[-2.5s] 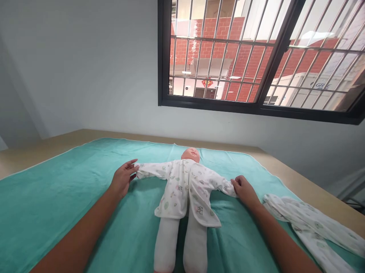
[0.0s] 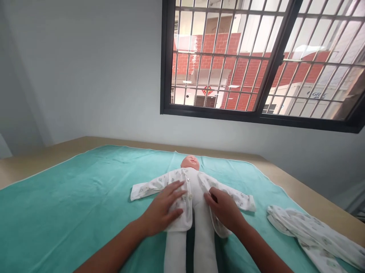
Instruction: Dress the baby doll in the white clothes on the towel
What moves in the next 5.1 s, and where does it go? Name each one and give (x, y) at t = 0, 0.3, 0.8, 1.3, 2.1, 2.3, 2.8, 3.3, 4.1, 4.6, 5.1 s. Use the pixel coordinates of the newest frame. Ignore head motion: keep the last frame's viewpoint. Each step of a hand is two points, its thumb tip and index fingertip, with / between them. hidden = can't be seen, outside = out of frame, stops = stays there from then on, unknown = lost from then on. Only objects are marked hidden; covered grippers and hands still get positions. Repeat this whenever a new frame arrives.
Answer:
white printed baby shirt: (192, 196) (187, 191) (185, 195) (195, 193) (207, 215) stops
white printed baby pants: (314, 235) (314, 235) (314, 235) (314, 235) (330, 254) outside hidden hidden hidden hidden hidden
left hand: (182, 209)/(187, 191) (182, 215)/(189, 207) (186, 168)/(186, 170) (189, 166)/(189, 169) outside/(272, 264) unknown
right hand: (206, 193)/(215, 202) (193, 184)/(201, 193) (193, 168)/(196, 174) (196, 162)/(198, 170) (326, 226)/(328, 236) (358, 229)/(327, 229) unknown

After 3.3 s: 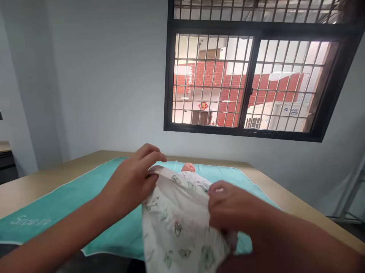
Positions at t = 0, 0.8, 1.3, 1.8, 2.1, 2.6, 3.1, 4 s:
white printed baby pants: (181, 224) (195, 211) (174, 207) (180, 218) (183, 218) (184, 220) (189, 226) (183, 219)
left hand: (151, 171)/(165, 165) (184, 197)/(188, 198) (176, 174)/(177, 185) (189, 190)/(184, 199) (188, 188)/(194, 189) (189, 220)/(192, 212) (185, 226)/(189, 222) (187, 203)/(192, 198)
right hand: (213, 248)/(228, 238) (197, 170)/(198, 174) (194, 196)/(187, 197) (192, 221)/(186, 208) (194, 179)/(187, 188) (200, 213)/(196, 214) (196, 202)/(188, 203) (192, 212)/(184, 205)

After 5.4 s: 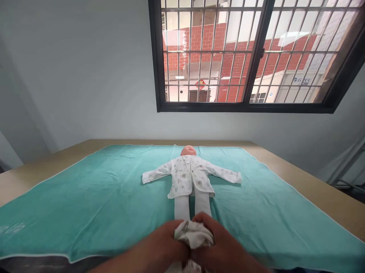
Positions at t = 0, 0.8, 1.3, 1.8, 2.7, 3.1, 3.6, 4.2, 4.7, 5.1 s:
white printed baby pants: (193, 239) (206, 250) (206, 248) (204, 238) (197, 230) (194, 226) (188, 221) (182, 216) (183, 217) (185, 215)
baby doll: (191, 188) (191, 190) (192, 190) (193, 189) (188, 179) stops
left hand: (194, 258)/(205, 247) (201, 250)/(200, 246) (207, 248)/(204, 230) (213, 223)/(209, 215) (178, 201)/(177, 207) (190, 199)/(190, 199) (193, 186)/(190, 191) (183, 175)/(185, 181) (183, 189)/(188, 182) (184, 195)/(190, 188)
right hand: (189, 256)/(191, 236) (212, 251)/(204, 237) (219, 253)/(218, 236) (224, 224)/(221, 217) (234, 208)/(231, 208) (223, 211)/(211, 202) (188, 197)/(193, 192) (187, 197)/(185, 198) (185, 192)/(179, 195) (186, 188)/(180, 186)

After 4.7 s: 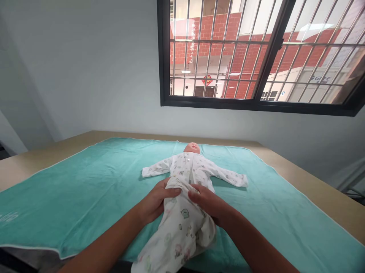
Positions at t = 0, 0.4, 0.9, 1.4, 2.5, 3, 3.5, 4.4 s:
white printed baby pants: (181, 224) (185, 222) (188, 220) (188, 216) (149, 236) (156, 223) (161, 216) (173, 219)
baby doll: (190, 177) (190, 177) (190, 177) (190, 177) (187, 188) (187, 186) (188, 187) (189, 178)
left hand: (183, 191)/(190, 184) (184, 199)/(192, 190) (181, 210)/(188, 190) (182, 220)/(187, 192) unknown
right hand: (186, 196)/(178, 197) (187, 191)/(181, 188) (184, 196)/(180, 191) (188, 202)/(178, 190) (153, 246)/(158, 224) (166, 241)/(160, 217) (173, 231)/(166, 210) (196, 183)/(197, 182)

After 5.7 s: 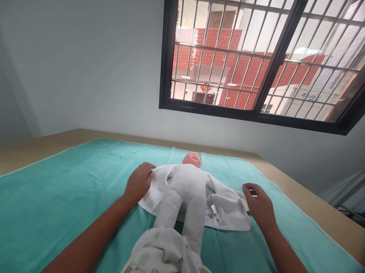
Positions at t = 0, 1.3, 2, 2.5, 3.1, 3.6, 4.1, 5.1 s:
white printed baby pants: (164, 254) (161, 255) (174, 239) (180, 227) (188, 223) (188, 225) (189, 227) (189, 230)
left hand: (151, 173)/(155, 170) outside/(174, 255) (179, 217)/(176, 214) (178, 191)/(177, 193) (180, 184)/(179, 188) (182, 190)/(177, 192) (179, 180)/(176, 184) (176, 199)/(173, 195)
right hand: (242, 189)/(242, 189) outside/(187, 263) (203, 232)/(202, 231) (206, 205)/(200, 204) (205, 191)/(207, 190) (207, 188)/(206, 194) (209, 183)/(209, 187) (211, 200)/(213, 198)

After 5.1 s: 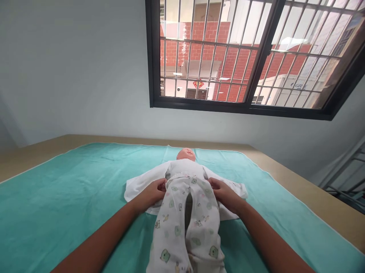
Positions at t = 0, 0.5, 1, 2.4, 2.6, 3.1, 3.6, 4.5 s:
white printed baby pants: (187, 224) (188, 223) (189, 226) (187, 212) (187, 211) (187, 213) (187, 213) (186, 216)
baby doll: (188, 189) (188, 187) (188, 190) (186, 180) stops
left hand: (171, 196)/(168, 191) (174, 191)/(169, 185) (167, 183)/(168, 185) (172, 169)/(172, 169) (174, 173)/(171, 175) (170, 170)/(164, 173) (168, 165)/(165, 169) (165, 192)/(166, 188)
right hand: (206, 192)/(208, 191) (203, 189)/(209, 187) (207, 189)/(206, 188) (199, 169)/(204, 174) (198, 171)/(200, 174) (202, 172)/(203, 177) (203, 171)/(205, 178) (208, 190)/(206, 187)

